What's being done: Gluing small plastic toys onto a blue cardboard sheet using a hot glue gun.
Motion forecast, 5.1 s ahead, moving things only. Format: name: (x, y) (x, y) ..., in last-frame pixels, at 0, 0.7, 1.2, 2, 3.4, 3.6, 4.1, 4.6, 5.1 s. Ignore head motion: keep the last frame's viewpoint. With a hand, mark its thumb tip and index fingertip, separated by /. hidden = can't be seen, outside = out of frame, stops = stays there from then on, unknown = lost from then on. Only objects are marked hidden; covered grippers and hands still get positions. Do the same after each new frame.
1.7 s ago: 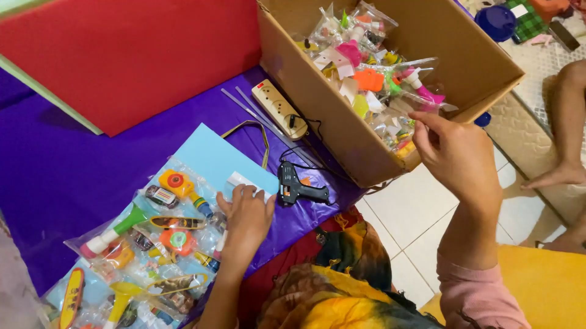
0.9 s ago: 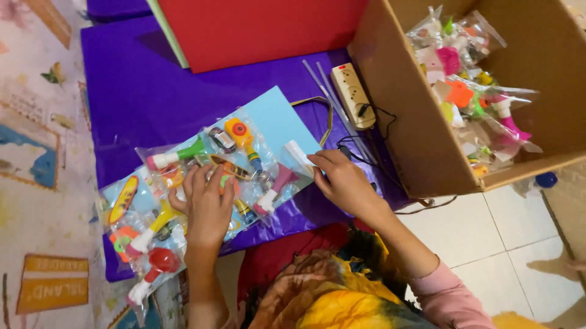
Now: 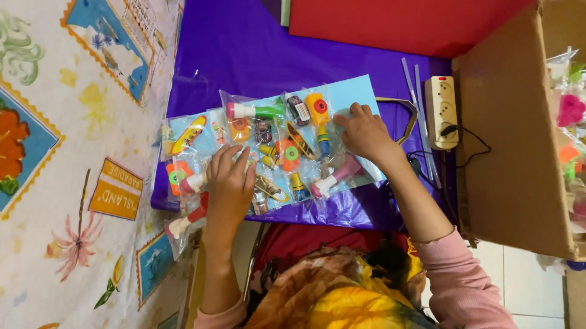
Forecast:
left hand: (254, 163)/(249, 148) (291, 164)/(281, 136) (293, 168)/(279, 139) (292, 171)/(284, 144) (289, 159)/(293, 139) (282, 146)/(288, 128) (469, 217)/(489, 197) (531, 225)/(537, 213) (489, 219)/(488, 210)
right hand: (349, 131)/(336, 122) (329, 148)/(323, 138) (338, 148)/(332, 141) (351, 166)/(352, 139) (547, 199)/(540, 161) outside outside outside (545, 200)/(539, 206)

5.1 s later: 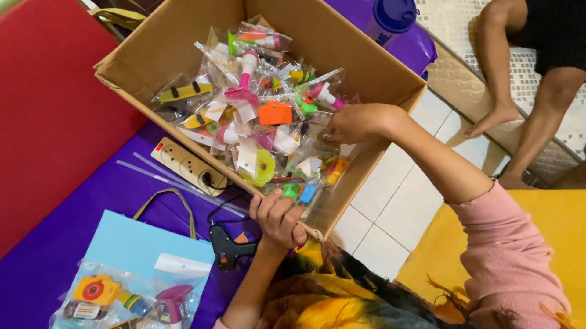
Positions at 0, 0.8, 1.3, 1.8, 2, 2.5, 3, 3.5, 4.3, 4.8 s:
small clear bag with tiny toy: hidden hidden hidden hidden hidden hidden hidden hidden (273, 123) outside
bagged orange toy camera: (275, 113) (275, 113) (275, 113) (287, 94) (286, 88) (333, 112) stops
bagged lime-yellow toy horn: (261, 167) (261, 167) (300, 137) (322, 120) (338, 99) (344, 115) (349, 132) (356, 150) stops
left hand: (301, 229)/(302, 209) (308, 228)/(310, 204) (308, 226)/(309, 198) (308, 224)/(309, 199) (310, 227)/(312, 200) (311, 227)/(312, 199) (311, 227)/(314, 199) (309, 224)/(311, 199) (300, 265)/(296, 237) outside/(215, 321)
right hand: (335, 140)/(340, 140) (332, 104)/(323, 95) (258, 174)/(240, 157) (330, 117)/(327, 100) (344, 81)/(352, 71) (222, 113)/(182, 81) (253, 134)/(238, 125) (301, 99)/(286, 91) (288, 112)/(267, 112) outside

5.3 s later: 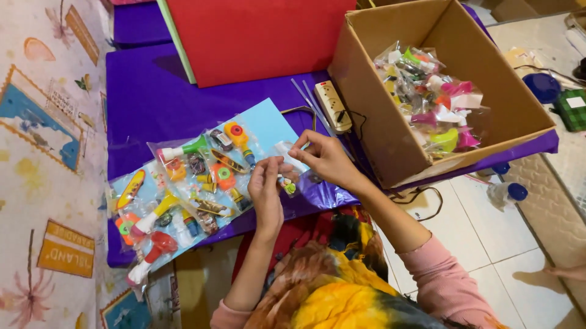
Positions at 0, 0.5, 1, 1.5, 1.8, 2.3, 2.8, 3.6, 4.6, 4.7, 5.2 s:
small clear bag with tiny toy: (287, 175) (270, 172) (266, 171) (284, 169) (282, 164) (276, 155) (271, 153) (276, 157) (276, 162) stops
left hand: (272, 158)/(281, 160) (254, 161)/(267, 166) (241, 152)/(254, 156) (280, 165)/(280, 163) (276, 164)/(274, 166) (268, 167)/(265, 164) (266, 163)/(264, 163) (275, 163)/(270, 164) (273, 153)/(273, 152) stops
right hand: (294, 154)/(294, 152) (277, 158)/(279, 170) (275, 165)/(272, 164) (293, 153)/(292, 167) (295, 162)/(295, 173) (289, 159)/(289, 174) (284, 154)/(286, 170) (285, 153)/(278, 152) stops

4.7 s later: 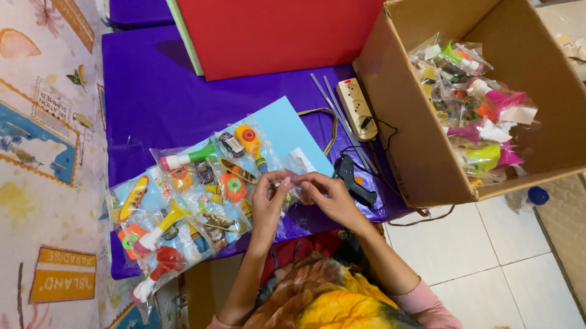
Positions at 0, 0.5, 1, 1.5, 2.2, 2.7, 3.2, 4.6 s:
black hot glue gun: (351, 179) (351, 179) (351, 179) (351, 179) (351, 179) (341, 174) (354, 177) (345, 162)
small clear bag with tiny toy: (294, 188) (297, 190) (297, 194) (295, 190) (287, 154) (280, 142) (282, 137) (285, 138)
left hand: (289, 179)/(288, 176) (295, 180)/(293, 177) (294, 184)/(292, 182) (293, 184)/(289, 181) (278, 150)/(276, 150) (267, 139)/(253, 123) (275, 139)/(261, 118) (292, 146)/(281, 121)
right hand: (305, 183)/(293, 182) (308, 181)/(298, 181) (311, 182)/(300, 183) (306, 184)/(301, 175) (348, 160)/(344, 151) (346, 194)/(354, 156) (356, 191)/(362, 168) (335, 166)/(335, 169)

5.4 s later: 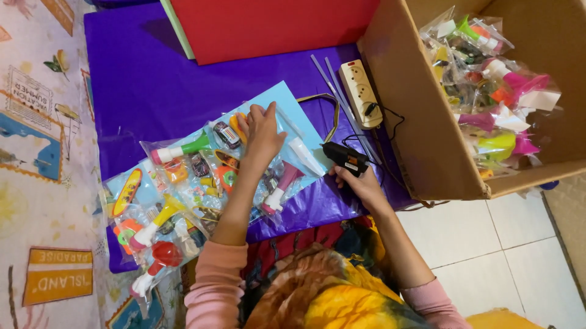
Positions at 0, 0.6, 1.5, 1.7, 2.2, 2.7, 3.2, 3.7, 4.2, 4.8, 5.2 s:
black hot glue gun: (346, 158) (345, 154) (313, 139) (313, 139) (374, 127) (443, 125) (425, 127) (413, 132) (388, 148) (320, 133) (323, 132)
left hand: (285, 134)/(272, 104) (276, 127)/(273, 102) (273, 123)/(274, 112) (281, 139)/(276, 129) (290, 145)/(283, 129) (293, 145)/(281, 129) (293, 147)/(283, 129) (295, 147)/(282, 134) (290, 146)/(284, 129) (290, 138)/(283, 128) (289, 139)/(280, 120)
right hand: (333, 168)/(333, 169) (332, 163)/(333, 164) (307, 156)/(304, 153) (305, 154)/(300, 153) (358, 143)/(360, 125) (422, 135)/(437, 123) (407, 136)/(422, 127) (400, 140)/(414, 131) (368, 152)/(370, 149) (305, 141)/(308, 129) (311, 137)/(304, 136)

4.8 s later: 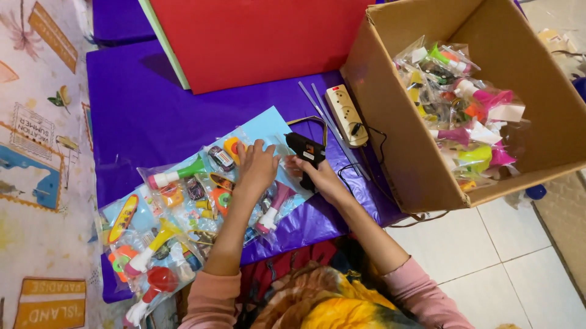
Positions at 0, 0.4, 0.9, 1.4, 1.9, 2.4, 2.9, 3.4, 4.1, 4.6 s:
black hot glue gun: (306, 151) (308, 149) (301, 147) (297, 151) (312, 147) (320, 146) (329, 149) (338, 158) (346, 160) (304, 155)
small clear bag with tiny toy: (277, 153) (278, 152) (277, 150) (277, 152) (280, 152) (290, 163) (302, 167) (310, 175) (313, 176) (274, 171)
left hand: (278, 157)/(272, 148) (277, 158)/(268, 140) (276, 152)/(264, 133) (273, 142)/(267, 135) (269, 134)/(273, 136) (287, 140)/(292, 146) (307, 150)/(304, 154) (320, 154)/(316, 151) (322, 154)/(319, 160) (271, 145)/(272, 154)
right hand: (292, 159)/(295, 148) (297, 155)/(291, 154) (290, 163)/(298, 155) (291, 168)/(295, 158) (301, 165)/(303, 154) (296, 161)/(307, 150) (303, 160)/(309, 156) (316, 167)/(320, 167) (322, 179)/(327, 167) (286, 174)/(291, 165)

